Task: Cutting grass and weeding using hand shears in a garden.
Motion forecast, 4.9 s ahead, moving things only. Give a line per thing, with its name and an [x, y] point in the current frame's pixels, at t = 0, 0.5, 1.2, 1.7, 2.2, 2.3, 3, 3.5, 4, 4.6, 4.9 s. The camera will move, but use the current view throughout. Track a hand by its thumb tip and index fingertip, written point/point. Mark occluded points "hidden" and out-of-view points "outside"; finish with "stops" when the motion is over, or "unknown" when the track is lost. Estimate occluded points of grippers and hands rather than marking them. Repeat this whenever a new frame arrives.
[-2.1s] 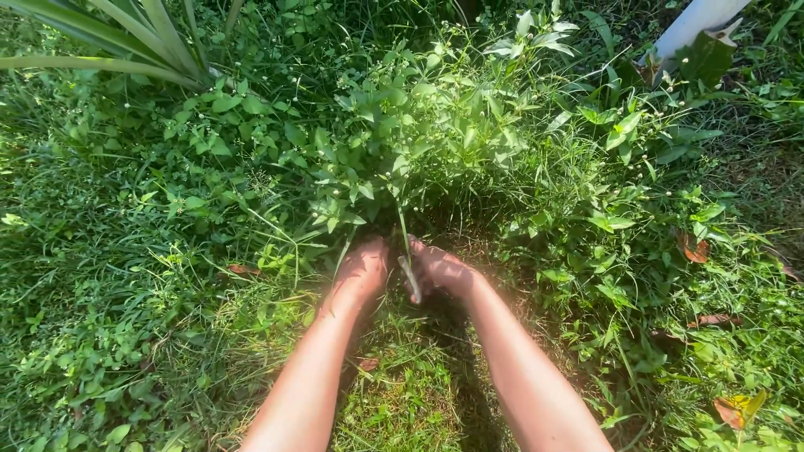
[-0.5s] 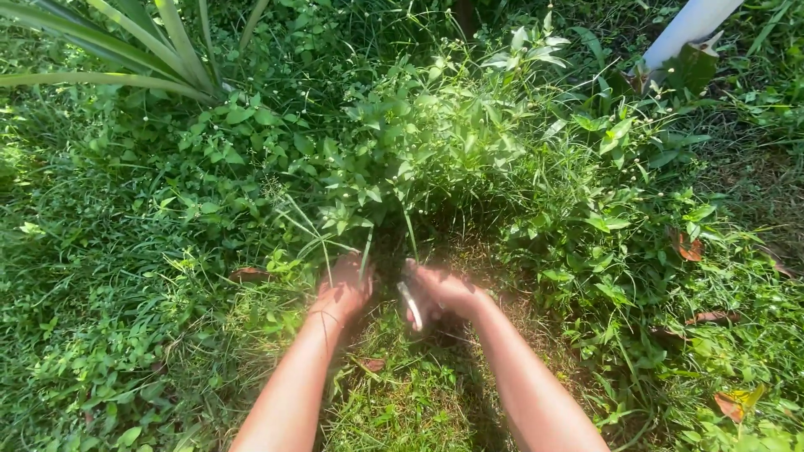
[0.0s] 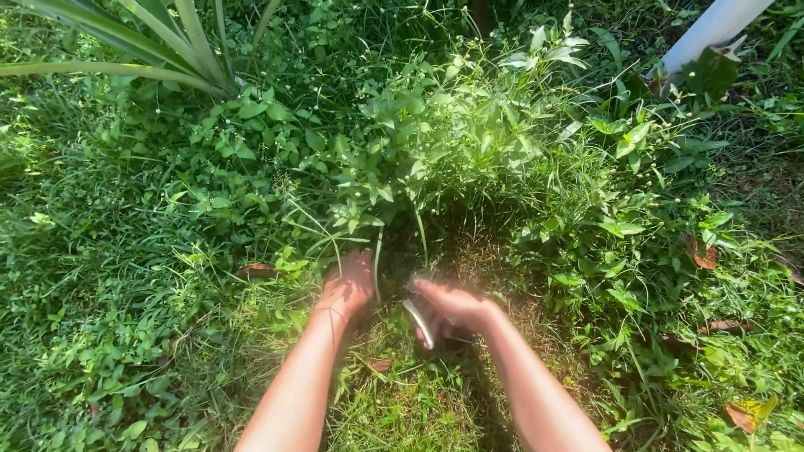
white-handled hand shears: [418, 311] [416, 280] [451, 284] [432, 321] [424, 311] [432, 321] [422, 330] [424, 329] [416, 320] [437, 322] [465, 286]
left hand: [366, 264]/[366, 253] [357, 255]/[352, 250] [354, 251]/[361, 233] [375, 284]/[375, 276] [373, 272]/[378, 269] [373, 271]/[373, 274] [364, 269]/[374, 264] [368, 271]/[371, 267] [392, 277]/[373, 269] [383, 261]/[377, 261] [403, 262]/[406, 246]
right hand: [419, 281]/[416, 319] [420, 254]/[419, 297] [461, 258]/[448, 303] [432, 291]/[431, 339] [427, 288]/[426, 324] [431, 291]/[428, 329] [424, 302]/[416, 341] [427, 302]/[407, 346] [416, 307]/[394, 327] [434, 339]/[428, 336] [457, 282]/[449, 295]

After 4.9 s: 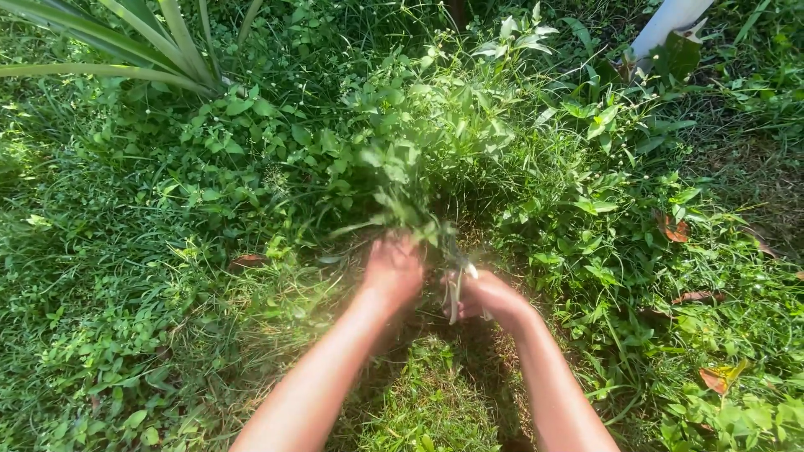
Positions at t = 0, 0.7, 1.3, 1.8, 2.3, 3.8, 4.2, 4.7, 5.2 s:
white-handled hand shears: [457, 277] [415, 278] [409, 296] [404, 297] [403, 299] [405, 295] [390, 265] [448, 306] [400, 307]
left hand: [398, 258]/[401, 242] [379, 257]/[375, 272] [350, 278]/[347, 257] [357, 262]/[356, 262] [344, 262]/[346, 264] [341, 255]/[347, 255] [332, 254]/[338, 257] [369, 252]/[361, 241] [322, 284]/[311, 283]
right hand: [448, 274]/[442, 288] [401, 266]/[407, 292] [403, 282]/[402, 313] [399, 265]/[396, 301] [404, 263]/[395, 310] [398, 253]/[400, 298] [393, 257]/[406, 299] [431, 273]/[452, 319] [393, 267]/[398, 313]

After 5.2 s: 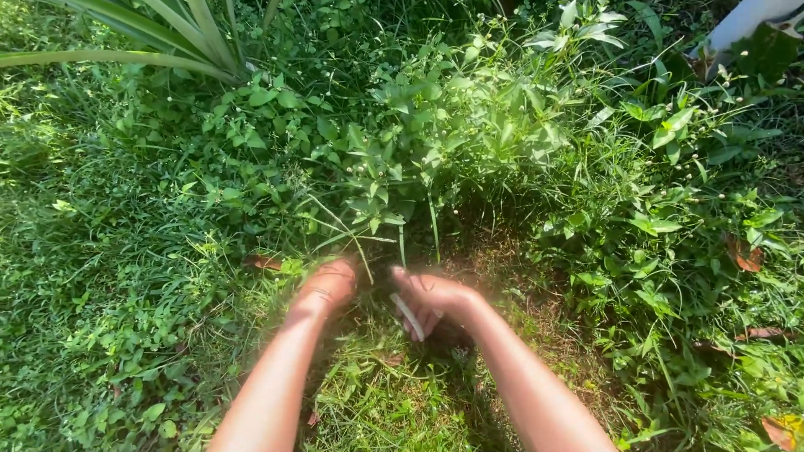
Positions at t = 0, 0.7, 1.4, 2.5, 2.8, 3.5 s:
white-handled hand shears: [403, 306] [436, 279] [418, 326] [401, 364] [409, 326] [433, 274]
bunch of cut grass: hidden [323, 267] [345, 280] [279, 259] [263, 266] [251, 253]
left hand: [327, 274]/[316, 273] [348, 258]/[351, 254] [356, 288]/[352, 303] [310, 279]/[310, 291] [283, 282]/[282, 278] [292, 295]/[280, 265]
right hand: [398, 264]/[402, 312] [443, 257]/[434, 304] [410, 282]/[415, 338] [386, 316]/[403, 361] [405, 284]/[410, 335] [446, 239]/[428, 288]

